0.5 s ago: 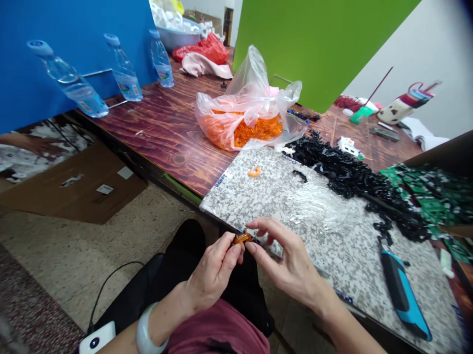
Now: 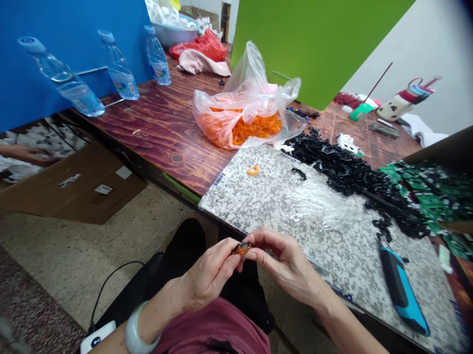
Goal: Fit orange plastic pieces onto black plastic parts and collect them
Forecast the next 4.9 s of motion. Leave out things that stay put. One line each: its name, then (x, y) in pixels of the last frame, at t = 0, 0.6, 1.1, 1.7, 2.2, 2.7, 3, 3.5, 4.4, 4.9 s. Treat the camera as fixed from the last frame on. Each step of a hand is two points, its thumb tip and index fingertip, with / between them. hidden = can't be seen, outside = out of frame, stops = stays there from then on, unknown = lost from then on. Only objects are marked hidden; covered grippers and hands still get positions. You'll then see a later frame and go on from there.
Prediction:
orange and black plastic assembly: (242, 249) (241, 251) (241, 252) (240, 258) (241, 261) (241, 263) (240, 259) (242, 262) hidden hidden
left hand: (237, 256)/(242, 270) (237, 256)/(237, 273) (239, 257)/(237, 277) (235, 263)/(237, 280) (236, 269)/(240, 284) (238, 271)/(238, 288) (237, 267)/(240, 280) (238, 269)/(242, 276) (244, 262)/(250, 267) (247, 267)/(254, 273)
right hand: (246, 251)/(243, 253) (246, 253)/(241, 255) (246, 255)/(243, 257) (245, 261)/(242, 263) (247, 264)/(245, 268) (248, 267)/(244, 270) (243, 268)/(243, 261) (248, 269)/(248, 267) unknown

